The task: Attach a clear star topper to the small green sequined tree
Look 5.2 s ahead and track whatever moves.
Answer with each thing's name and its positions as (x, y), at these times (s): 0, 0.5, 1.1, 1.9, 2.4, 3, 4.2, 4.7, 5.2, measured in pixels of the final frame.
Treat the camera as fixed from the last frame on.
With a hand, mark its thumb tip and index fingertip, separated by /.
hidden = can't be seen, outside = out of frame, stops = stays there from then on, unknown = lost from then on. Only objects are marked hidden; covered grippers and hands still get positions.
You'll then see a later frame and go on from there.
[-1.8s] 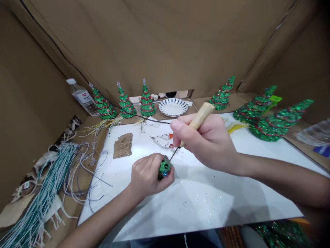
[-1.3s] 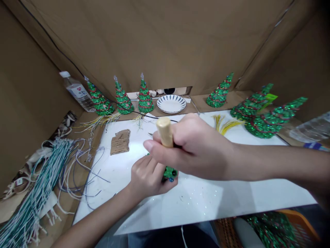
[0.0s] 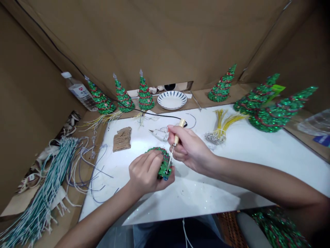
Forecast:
wooden-handled awl: (176, 141) (174, 138) (185, 123) (179, 116) (178, 119) (193, 107) (160, 168) (166, 161) (178, 141)
left hand: (171, 167)/(166, 159) (168, 165)/(166, 157) (163, 157)/(159, 151) (157, 149)/(149, 134) (145, 150)/(147, 151) (139, 155)/(137, 135) (150, 157)/(154, 150) (149, 156)/(150, 155) (151, 157)/(152, 156)
right hand: (168, 126)/(173, 141) (167, 124)/(171, 140) (181, 103)/(179, 126) (180, 98)/(173, 119) (176, 103)/(171, 122) (187, 96)/(181, 113) (149, 161)/(143, 167) (158, 157)/(151, 163) (179, 139)/(180, 148)

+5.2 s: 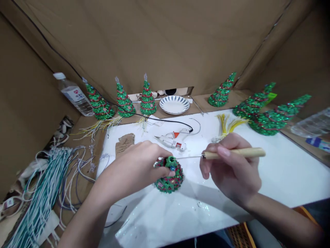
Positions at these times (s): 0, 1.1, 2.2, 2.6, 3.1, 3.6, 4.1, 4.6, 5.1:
wooden-handled awl: (219, 155) (223, 173) (230, 195) (216, 148) (187, 129) (224, 153) (199, 131) (203, 127) (226, 164)
right hand: (218, 153)/(224, 164) (213, 166)/(221, 180) (201, 177)/(207, 190) (200, 140)/(213, 158) (181, 119)/(194, 128) (199, 150)/(216, 170) (177, 135)/(202, 148) (183, 126)/(205, 141) (191, 156)/(211, 169)

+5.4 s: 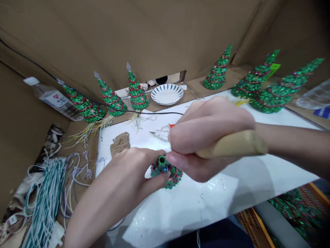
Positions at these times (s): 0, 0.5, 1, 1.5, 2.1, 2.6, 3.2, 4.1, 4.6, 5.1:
wooden-handled awl: (206, 149) (154, 117) (187, 115) (199, 111) (242, 122) (233, 197) (231, 208) (191, 131) (221, 205) (225, 199)
left hand: (170, 173)/(166, 172) (165, 171)/(160, 172) (167, 172)/(164, 171) (173, 162)/(169, 145) (147, 140)/(150, 143) (161, 174)/(167, 159) (164, 173)/(167, 171) (163, 175)/(161, 172) (163, 174)/(166, 169) (163, 175)/(163, 169)
right hand: (165, 154)/(195, 159) (140, 119)/(161, 124) (162, 113)/(187, 127) (190, 93)/(203, 108) (217, 103)/(241, 129) (188, 182)/(201, 188) (196, 198)/(198, 194) (175, 125)/(193, 141) (186, 184)/(199, 201) unknown

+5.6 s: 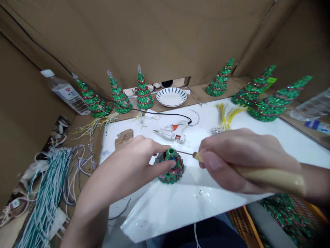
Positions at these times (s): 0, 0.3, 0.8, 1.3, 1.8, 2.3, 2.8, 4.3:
wooden-handled awl: (229, 169) (227, 172) (219, 141) (227, 155) (210, 128) (215, 120) (216, 109) (222, 138)
left hand: (172, 164)/(168, 165) (171, 163)/(170, 159) (172, 165)/(168, 165) (172, 164)/(168, 164) (174, 164)/(169, 167) (175, 166)/(168, 168) (176, 146)/(179, 146) (166, 161)/(174, 156)
right hand: (198, 151)/(209, 168) (198, 161)/(206, 174) (202, 134)/(213, 151) (199, 144)/(214, 163) (190, 125)/(207, 140) (196, 112)/(216, 131) (206, 99)/(215, 114) (193, 137)/(203, 155)

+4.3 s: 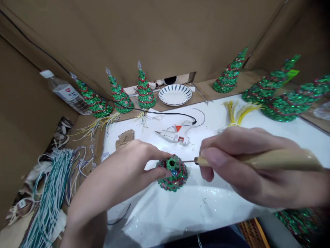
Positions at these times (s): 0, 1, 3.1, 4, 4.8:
small green sequined tree: (172, 172) (172, 172) (173, 169) (162, 167) (159, 156)
wooden-handled awl: (237, 162) (236, 165) (209, 143) (201, 159) (201, 159)
thin two-strand wire with clear bulb: (204, 116) (204, 116) (204, 116) (204, 116) (227, 128)
left hand: (166, 171)/(175, 164) (167, 171)/(170, 177) (169, 165)/(174, 155) (157, 163)/(163, 147) (186, 214)/(183, 202)
right hand: (197, 152)/(210, 177) (189, 157)/(202, 179) (214, 140)/(210, 144) (230, 138)/(217, 137) (207, 115)/(207, 111)

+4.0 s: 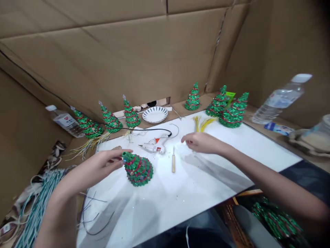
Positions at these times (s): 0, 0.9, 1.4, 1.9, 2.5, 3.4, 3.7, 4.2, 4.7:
thin two-strand wire with clear bulb: (178, 130) (176, 131) (169, 148) (166, 166) (149, 147) (165, 172) (173, 185) (180, 197) (179, 198)
left hand: (128, 163)/(136, 153) (147, 196)/(147, 190) (166, 173)/(164, 165) (166, 182)/(168, 174) (167, 183)/(170, 177) (140, 172)/(141, 169) (148, 176)/(151, 175) (164, 183)/(164, 191) (163, 183)/(160, 184)
right hand: (189, 143)/(182, 144) (176, 128)/(177, 125) (176, 137)/(175, 137) (172, 148)/(171, 147) (155, 153)/(158, 155) (169, 187)/(176, 190) (170, 181)/(167, 180) (154, 179)/(153, 183) (156, 176)/(153, 179)

